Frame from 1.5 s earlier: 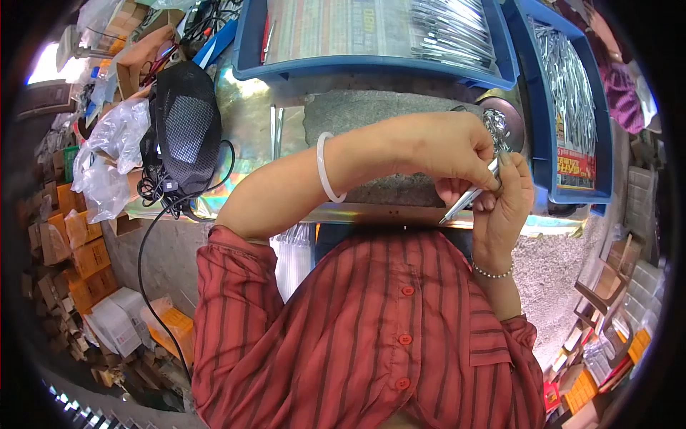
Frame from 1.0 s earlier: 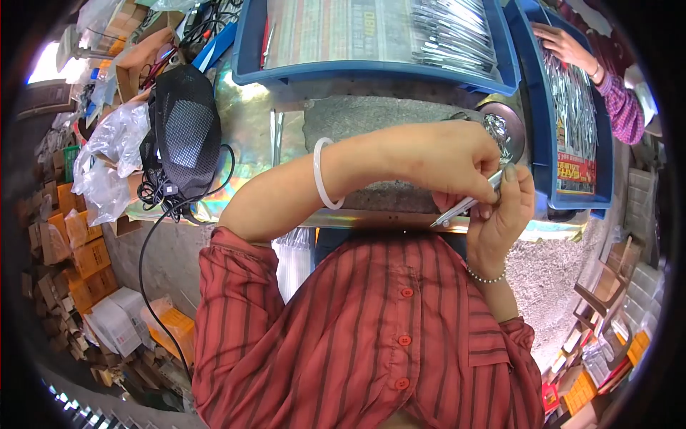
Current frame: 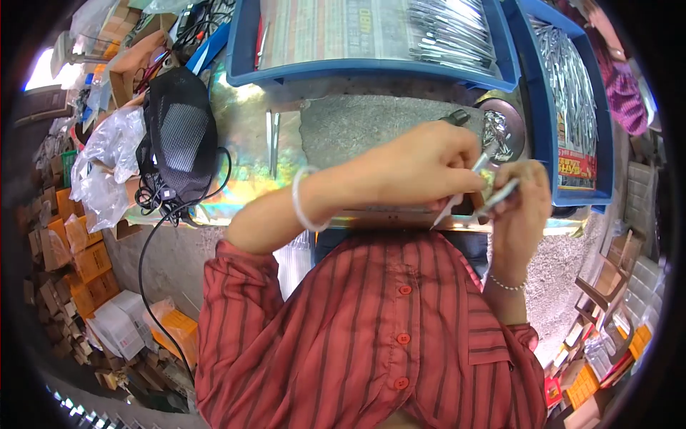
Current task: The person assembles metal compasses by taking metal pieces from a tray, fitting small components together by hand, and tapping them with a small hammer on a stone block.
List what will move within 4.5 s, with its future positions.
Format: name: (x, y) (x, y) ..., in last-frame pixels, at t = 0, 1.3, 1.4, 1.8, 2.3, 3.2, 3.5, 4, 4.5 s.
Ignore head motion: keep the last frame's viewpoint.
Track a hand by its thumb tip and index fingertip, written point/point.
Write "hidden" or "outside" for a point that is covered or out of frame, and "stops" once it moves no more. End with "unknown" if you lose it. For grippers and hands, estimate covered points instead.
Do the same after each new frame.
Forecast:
slim silver metal compass: (461, 191) (347, 215) (345, 210) (335, 200) (340, 208) (339, 214) stops
left hand: (482, 184)/(466, 182) (346, 216)/(346, 212) (345, 213)/(343, 210) unknown
right hand: (523, 161)/(516, 166) (346, 186)/(355, 187) (340, 182)/(349, 182) (329, 171)/(335, 172) (330, 176)/(332, 177) (330, 181)/(330, 183) (333, 177)/(330, 179) (335, 177)/(331, 180) (331, 181)/(338, 186)

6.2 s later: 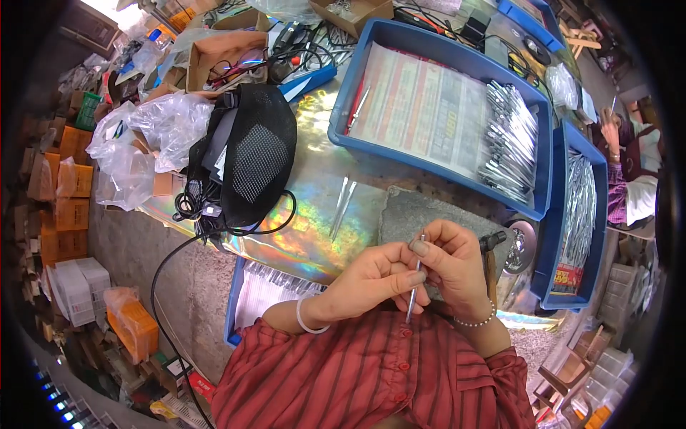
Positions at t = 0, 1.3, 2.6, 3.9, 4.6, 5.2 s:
small hammer with wooden handle: (491, 263) (491, 263) (491, 262) (505, 272) (496, 280) (499, 275)
slim silver metal compass: (415, 279) (329, 184) (342, 198) stops
left hand: (416, 271)/(422, 272) (329, 189)/(328, 182) (333, 242)/(326, 230) outside (520, 182)/(519, 174) (541, 165)/(542, 159)
right hand: (419, 242)/(422, 246) (505, 271)/(508, 261) (490, 276)/(497, 259) (487, 285)/(489, 276) (488, 293)/(492, 282) (490, 290)/(493, 282)

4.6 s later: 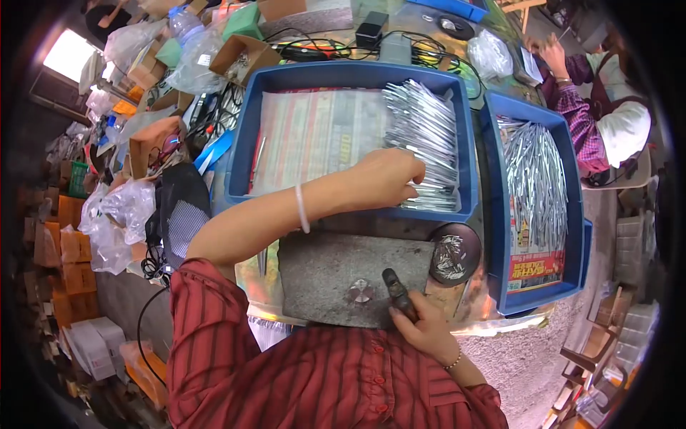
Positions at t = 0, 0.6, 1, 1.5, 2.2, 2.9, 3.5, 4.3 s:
small hammer with wooden handle: (403, 301) (409, 295) (483, 260) (466, 248) (486, 260) (489, 229) (431, 284) (378, 296)
slim silver metal compass: hidden (394, 158) (311, 289) (316, 298) (300, 289) (306, 306) (313, 295) (320, 292)
left hand: (413, 190)/(413, 181) (403, 169)/(404, 161) (306, 292)/(312, 286) (321, 301)/(326, 293) (315, 294)/(322, 291) (322, 315)/(331, 312) (334, 309)/(341, 304) (323, 297)/(336, 294)
right hand: (397, 315)/(401, 303) (400, 312)/(404, 303) (469, 272)/(477, 263) (460, 258)/(469, 262) (467, 265)/(468, 265) (479, 234)/(483, 236) (413, 296)/(419, 291) (351, 310)/(360, 304)

